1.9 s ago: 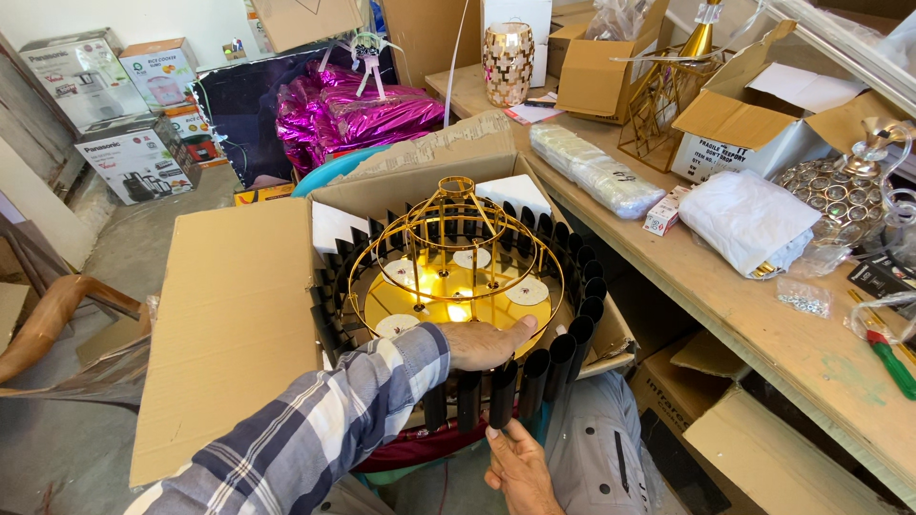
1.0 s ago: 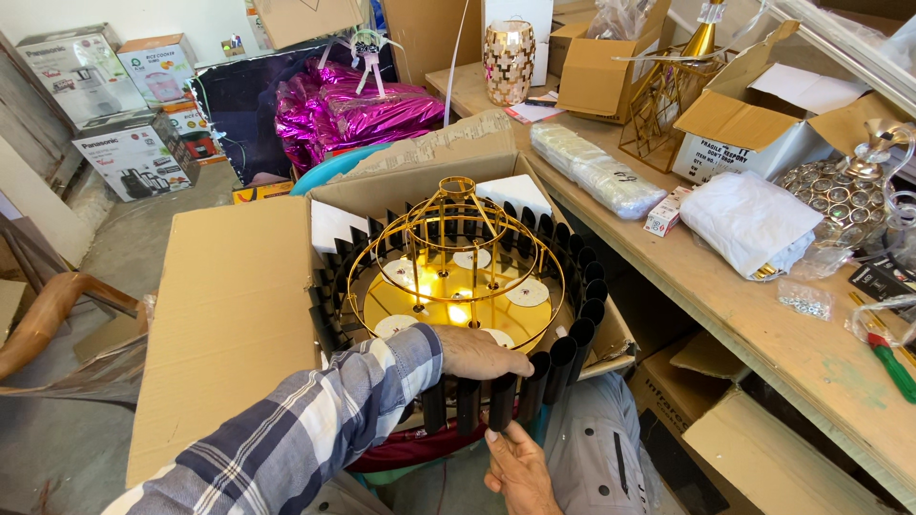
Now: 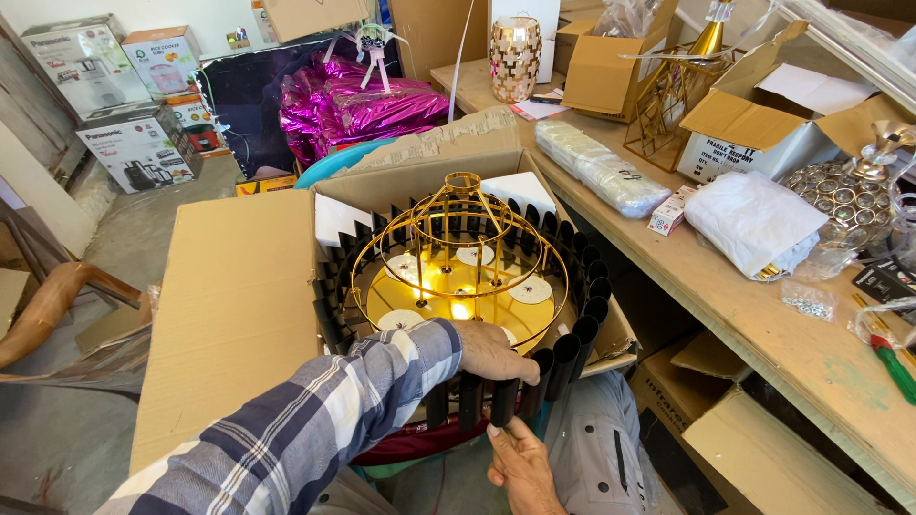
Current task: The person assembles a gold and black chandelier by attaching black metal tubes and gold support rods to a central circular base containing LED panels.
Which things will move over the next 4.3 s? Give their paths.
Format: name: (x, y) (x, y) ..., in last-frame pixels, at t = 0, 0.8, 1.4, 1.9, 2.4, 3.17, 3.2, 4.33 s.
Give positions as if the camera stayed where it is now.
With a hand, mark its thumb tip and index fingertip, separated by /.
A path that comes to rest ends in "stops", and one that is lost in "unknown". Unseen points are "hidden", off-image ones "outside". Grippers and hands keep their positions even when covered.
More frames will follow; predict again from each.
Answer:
left hand: (543, 382)/(501, 352) (545, 399)/(508, 364) (541, 401)/(500, 371) (544, 400)/(498, 365) (546, 395)/(502, 364) (545, 403)/(507, 370) (543, 403)/(505, 367) (558, 389)/(513, 358)

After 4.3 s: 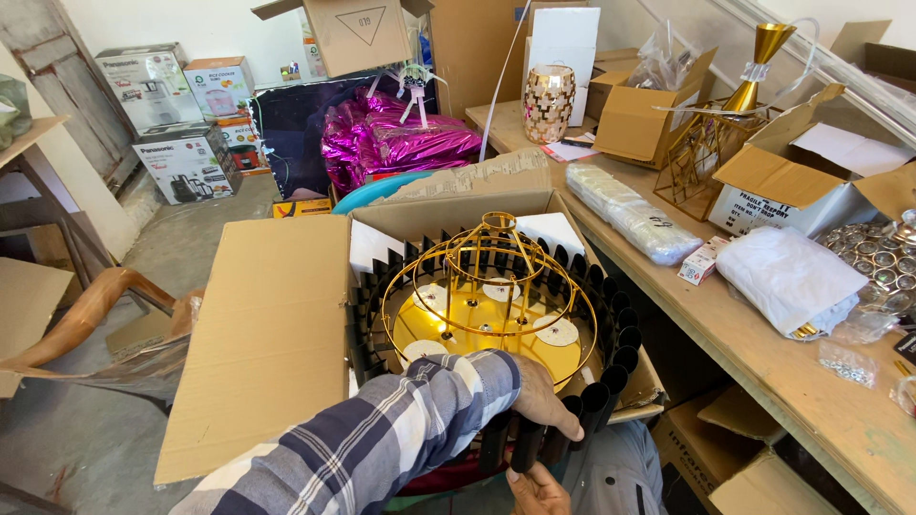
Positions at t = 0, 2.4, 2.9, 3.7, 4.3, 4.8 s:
gold metal tube: hidden hidden hidden (873, 327) (840, 301) (621, 317)
left hand: (584, 438)/(537, 400) (634, 509)/outside (787, 340)/(789, 341) (779, 326)/(760, 330) (739, 294)/(768, 297) (622, 300)/(623, 313)
right hand: (506, 468)/(506, 457) (804, 440)/(805, 441) (802, 352)/(821, 349) outside outside (657, 379)/(659, 369)

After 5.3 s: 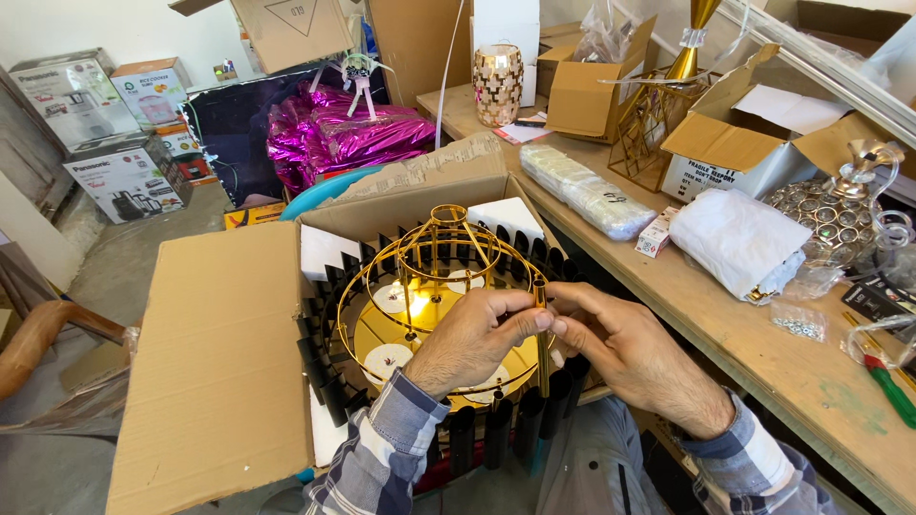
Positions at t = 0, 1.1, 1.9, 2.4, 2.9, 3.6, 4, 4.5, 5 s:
gold metal tube: (542, 343) (529, 381) (531, 403) (532, 400) (535, 400) (536, 403) stops
small silver screw: hidden hidden hidden hidden hidden (541, 506) (541, 492) (568, 449) (597, 404)
left hand: (552, 316)/(530, 342) (553, 487)/(563, 482) (523, 470)/(520, 474) (524, 473)/(524, 480) (539, 475)/(546, 467) (545, 483)/(562, 467) (543, 471)/(559, 452) (553, 497)/(576, 458) (521, 485)/(506, 484)
right hand: (556, 327)/(540, 291) (527, 371)/(521, 370) (528, 400)/(511, 393) (525, 403)/(508, 395) (530, 406)/(515, 392) (533, 402)/(520, 376) (551, 410)/(541, 367) outside (606, 418)/(607, 411)

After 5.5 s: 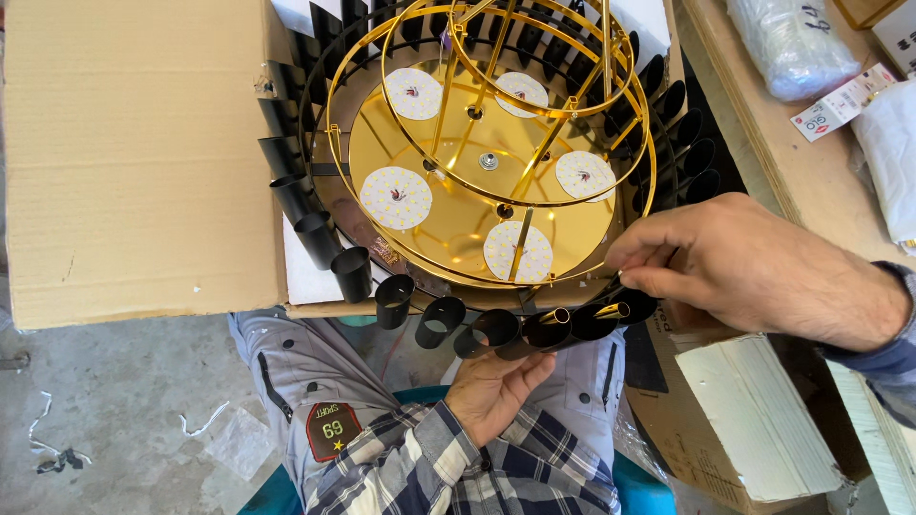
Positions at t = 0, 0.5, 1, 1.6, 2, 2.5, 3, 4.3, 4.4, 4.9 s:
left hand: (524, 347)/(532, 334) (533, 351)/(542, 338) (540, 357)/(550, 359) (546, 358)/(557, 346) (540, 362)/(556, 360) (544, 360)/(557, 359) (544, 361)/(556, 359) (545, 356)/(558, 355) (541, 355)/(556, 355) (531, 343)/(550, 319)
right hand: (625, 285)/(608, 265) (583, 299)/(569, 299) (584, 312)/(589, 324) (598, 310)/(576, 326) (629, 310)/(569, 323) (641, 325)/(563, 328) (643, 336)/(539, 317) (622, 355)/(533, 311) (623, 354)/(532, 315) (611, 355)/(531, 323)

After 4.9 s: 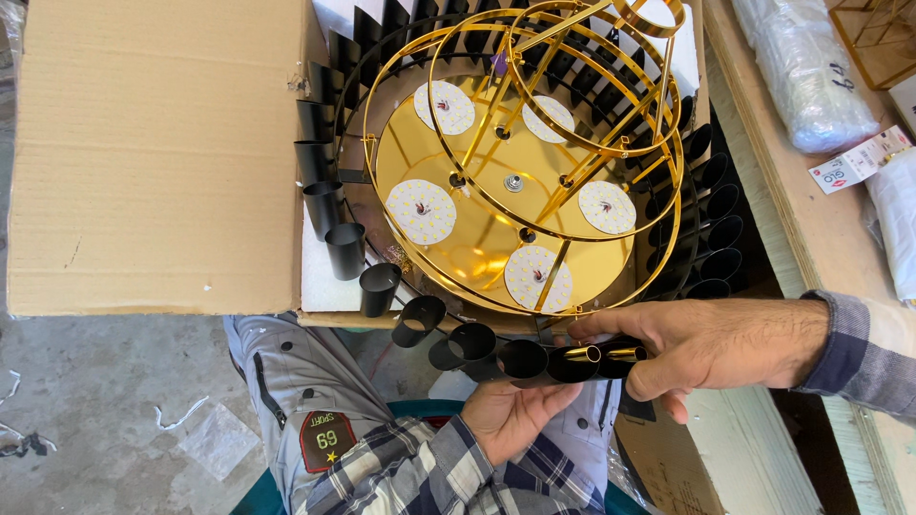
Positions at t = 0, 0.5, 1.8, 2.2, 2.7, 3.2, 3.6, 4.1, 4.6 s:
left hand: (537, 366)/(556, 343) (537, 369)/(557, 345) (529, 370)/(551, 341) (540, 366)/(552, 346) (545, 363)/(564, 349) (532, 366)/(565, 350) (530, 370)/(555, 352) (522, 385)/(553, 357) (534, 387)/(542, 385)

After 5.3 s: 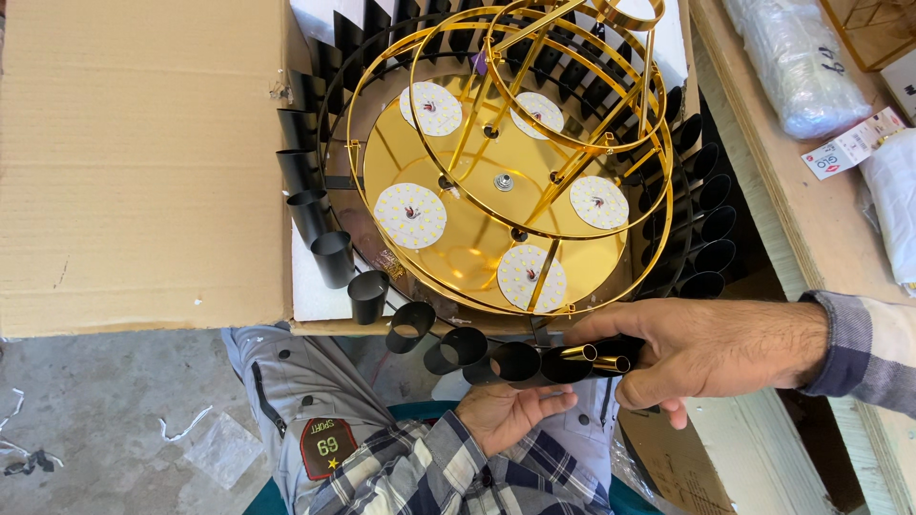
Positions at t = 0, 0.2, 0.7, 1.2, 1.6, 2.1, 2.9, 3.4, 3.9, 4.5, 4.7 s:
left hand: (527, 388)/(554, 373) (533, 385)/(556, 366) (543, 385)/(563, 383) (550, 388)/(556, 389) (554, 384)/(565, 378) (549, 389)/(556, 381) (551, 385)/(555, 370) stops
right hand: (629, 396)/(554, 352) (629, 397)/(552, 362) (630, 399)/(553, 354) (631, 397)/(552, 358) (633, 396)/(554, 352) (628, 394)/(549, 360) (634, 388)/(569, 350) (602, 356)/(595, 341) (597, 356)/(575, 302) (596, 335)/(587, 296) (591, 343)/(578, 305)

